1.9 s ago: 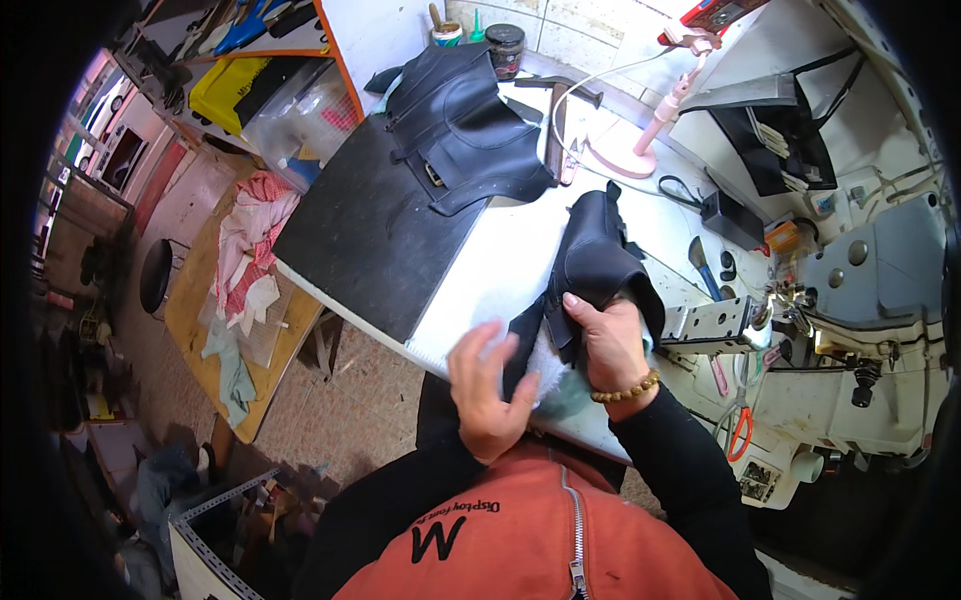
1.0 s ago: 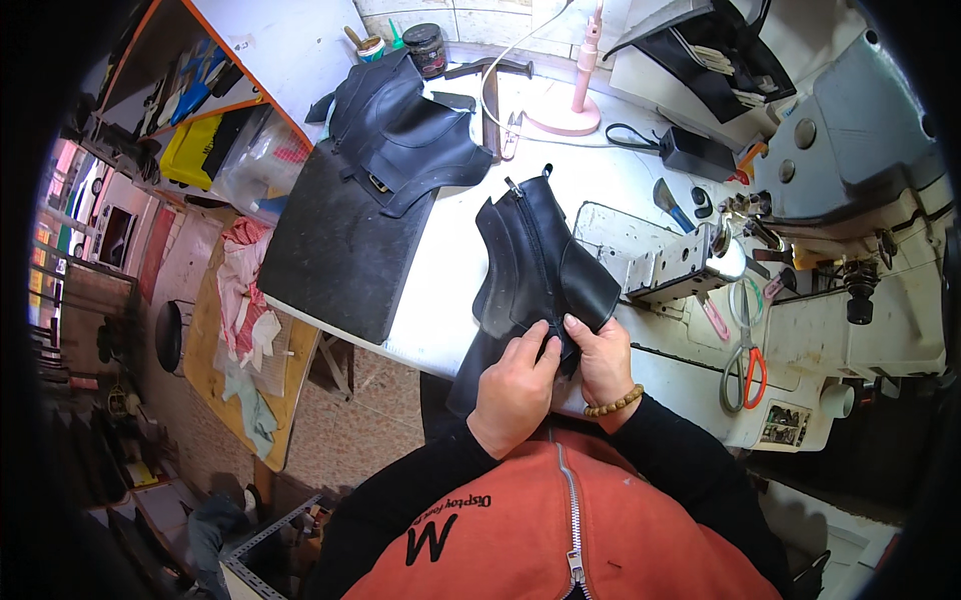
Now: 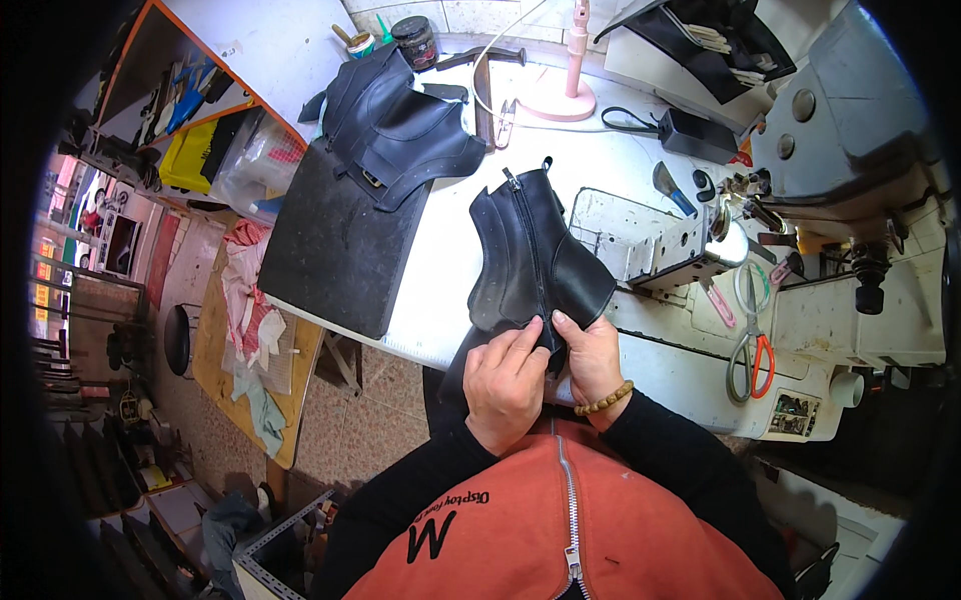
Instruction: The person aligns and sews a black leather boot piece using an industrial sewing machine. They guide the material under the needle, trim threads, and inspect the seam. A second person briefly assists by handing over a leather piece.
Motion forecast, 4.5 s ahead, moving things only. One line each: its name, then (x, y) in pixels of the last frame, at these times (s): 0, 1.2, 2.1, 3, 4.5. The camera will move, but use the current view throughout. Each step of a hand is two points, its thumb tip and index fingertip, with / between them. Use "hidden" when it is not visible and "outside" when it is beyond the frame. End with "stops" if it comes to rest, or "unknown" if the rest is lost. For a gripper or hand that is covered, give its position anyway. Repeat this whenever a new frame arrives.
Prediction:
black leather boot upper with zipper: (533, 267) (538, 271) (513, 410) (511, 378) (611, 317)
left hand: (539, 360)/(542, 352) (398, 248)/(407, 225) (384, 414)/(380, 418) (510, 372)/(522, 336) (587, 302)/(624, 288)
right hand: (554, 312)/(555, 288) (571, 317)/(547, 276) (600, 411)/(561, 385) (605, 371)/(571, 332) (678, 309)/(683, 276)

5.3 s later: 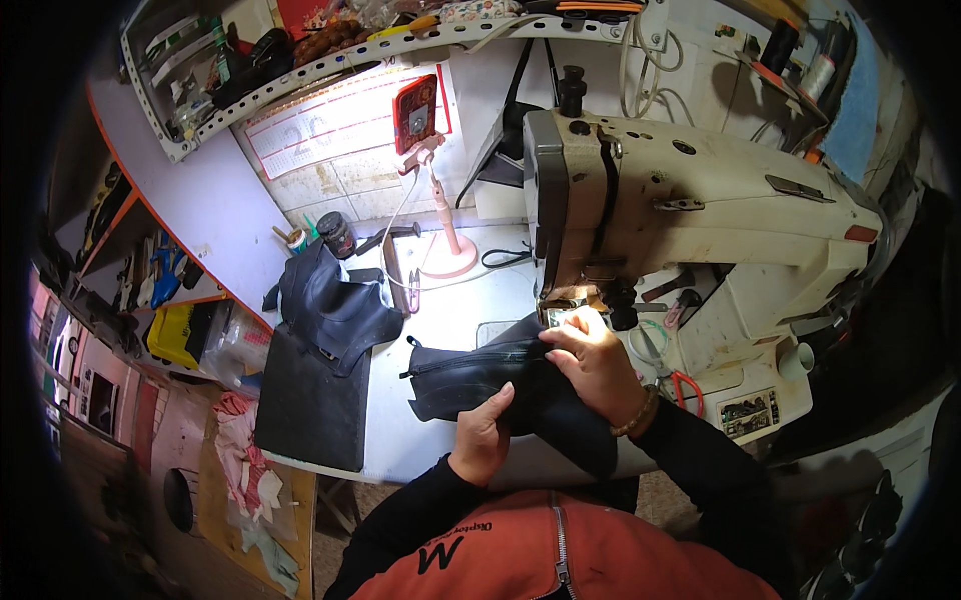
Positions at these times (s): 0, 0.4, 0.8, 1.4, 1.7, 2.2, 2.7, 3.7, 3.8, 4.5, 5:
black leather boot upper with zipper: (508, 381) (508, 369) (506, 349) (508, 333) (506, 334) (508, 336) (512, 343) (509, 350) (508, 352) (506, 329) (509, 334)
left hand: (509, 392)/(521, 381) (497, 370)/(515, 360) (494, 333)/(515, 325) (494, 303)/(517, 296) (505, 296)/(517, 290) (522, 285)/(533, 290) (526, 288)/(545, 287) (520, 299)/(532, 292) (519, 299)/(531, 290) (558, 400)/(568, 356) (543, 382)/(564, 352)
right hand: (551, 358)/(545, 338) (554, 342)/(565, 324) (555, 334)/(570, 310) (556, 326)/(560, 322) (553, 337)/(558, 332) (554, 339)/(556, 334) (563, 345)/(567, 342) (555, 366)/(552, 361) (555, 365)/(552, 361) (568, 363)/(574, 346) (588, 381)/(582, 358)

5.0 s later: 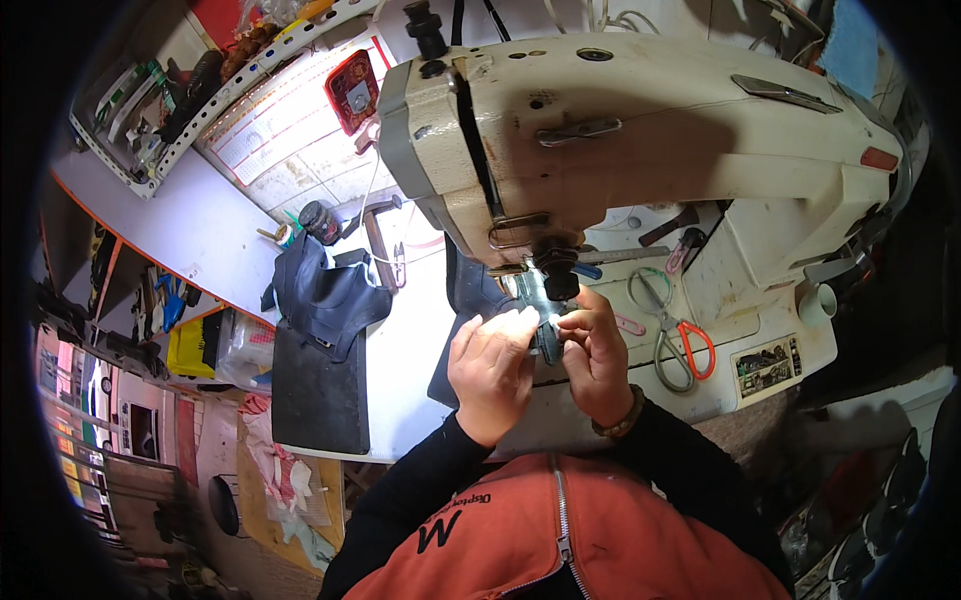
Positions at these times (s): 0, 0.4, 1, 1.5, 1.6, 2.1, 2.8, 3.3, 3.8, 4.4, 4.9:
black leather boot upper with zipper: (475, 304) (477, 299) (491, 298) (484, 305) (480, 303) (475, 293) (471, 287) (472, 282) (473, 284) (474, 282) (472, 291)
left hand: (520, 351)/(535, 319) (509, 347)/(526, 321) (508, 327)/(496, 330) (529, 351)/(524, 349) (528, 354)/(523, 340) (507, 351)/(513, 340) (543, 360)/(530, 322) (526, 338)/(535, 313) (529, 332)/(533, 313) (524, 336)/(536, 317) (519, 337)/(533, 318)
right hand: (570, 346)/(557, 323) (550, 329)/(541, 311) (532, 322)/(545, 314) (549, 338)/(540, 321) (549, 337)/(540, 324) (555, 337)/(544, 329) (549, 344)/(537, 324) (566, 334)/(552, 321) (541, 283)/(534, 277) (845, 220)/(851, 184) (875, 110)/(879, 116)

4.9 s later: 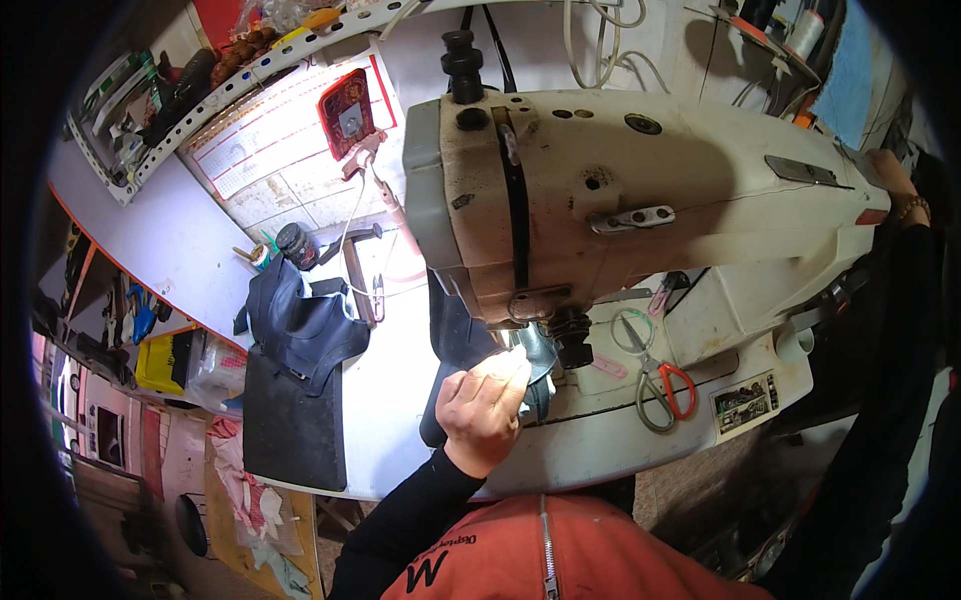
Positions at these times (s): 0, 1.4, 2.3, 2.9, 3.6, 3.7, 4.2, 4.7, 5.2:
left hand: (510, 385)/(524, 367) (507, 388)/(520, 372) (510, 391)/(526, 370) (514, 391)/(526, 374) (524, 402)/(536, 381) (521, 401)/(534, 379) (514, 396)/(528, 375) (512, 387)/(529, 370) (512, 385)/(528, 369)
right hand: (862, 154)/(865, 158) (899, 253)/(906, 243) (596, 370)/(595, 363) (561, 374)/(559, 365) (551, 365)/(542, 347) (553, 366)/(545, 349) (556, 370)/(550, 364) (555, 365)/(556, 361) (546, 368)/(546, 356)

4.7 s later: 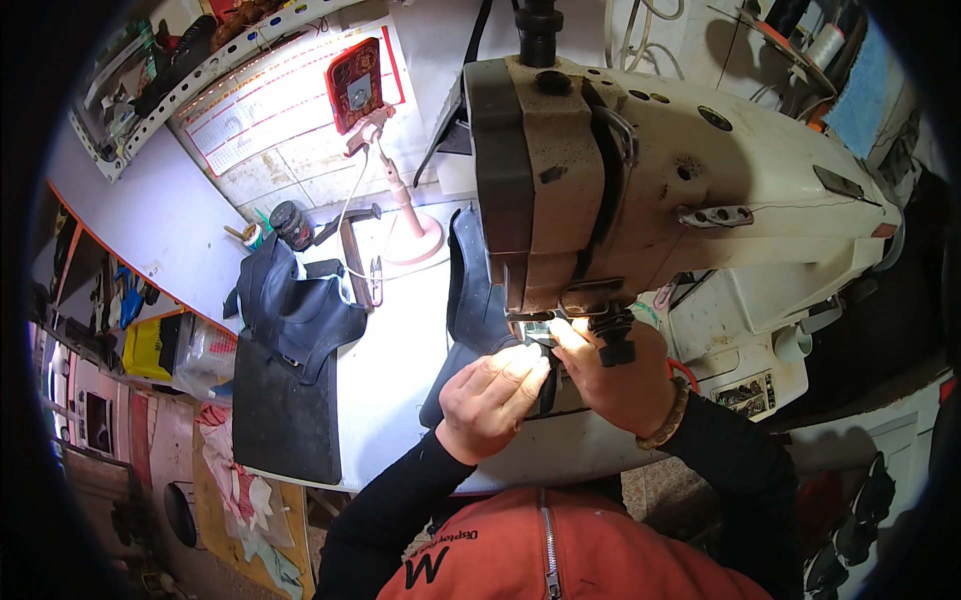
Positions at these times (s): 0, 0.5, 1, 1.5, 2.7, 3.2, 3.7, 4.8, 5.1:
left hand: (526, 380)/(545, 363) (526, 378)/(544, 361) (520, 372)/(541, 357) (525, 380)/(542, 358) (521, 374)/(538, 353) (496, 383)/(496, 364) (518, 360)/(522, 351) (494, 368)/(509, 352) (491, 369)/(508, 358)
right hand: (571, 358)/(573, 354) (563, 361)/(564, 349) (571, 361)/(565, 348) (566, 361)/(561, 347) (572, 376)/(559, 355) (556, 377)/(535, 355) (568, 366)/(549, 352) stops

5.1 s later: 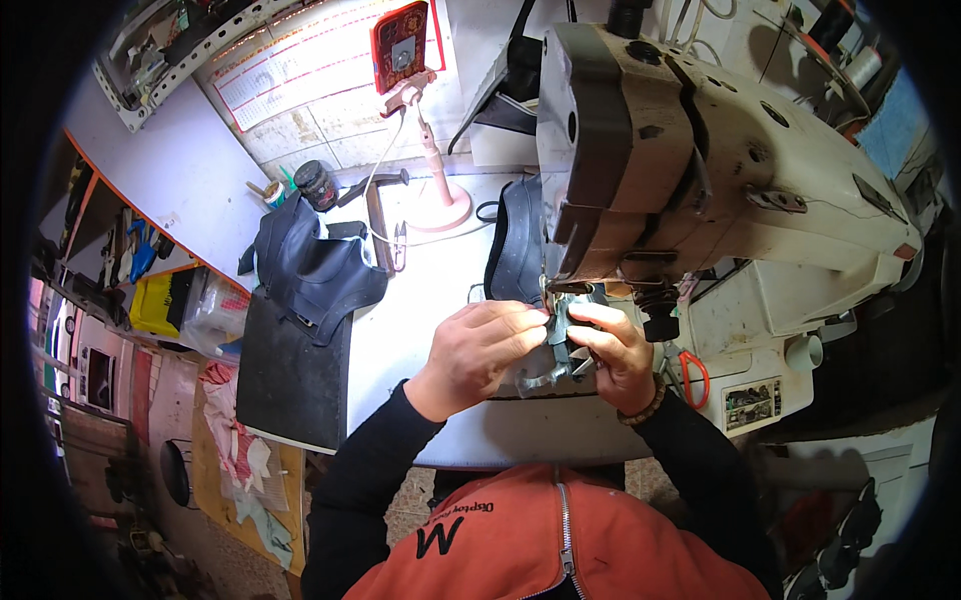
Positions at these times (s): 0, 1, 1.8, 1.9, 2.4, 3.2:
pink thread snips: hidden hidden (607, 353) (611, 350) (609, 354) (607, 331)
left hand: (517, 342)/(538, 331) (511, 338)/(552, 327) (539, 366)/(559, 332) (541, 371)/(557, 335) (540, 351)/(558, 336) (539, 352)/(560, 338)
right hand: (593, 346)/(570, 333) (590, 336)/(570, 316) (574, 349)/(571, 343) (572, 345)/(574, 350) (586, 358)/(607, 336) (608, 297)/(612, 296)

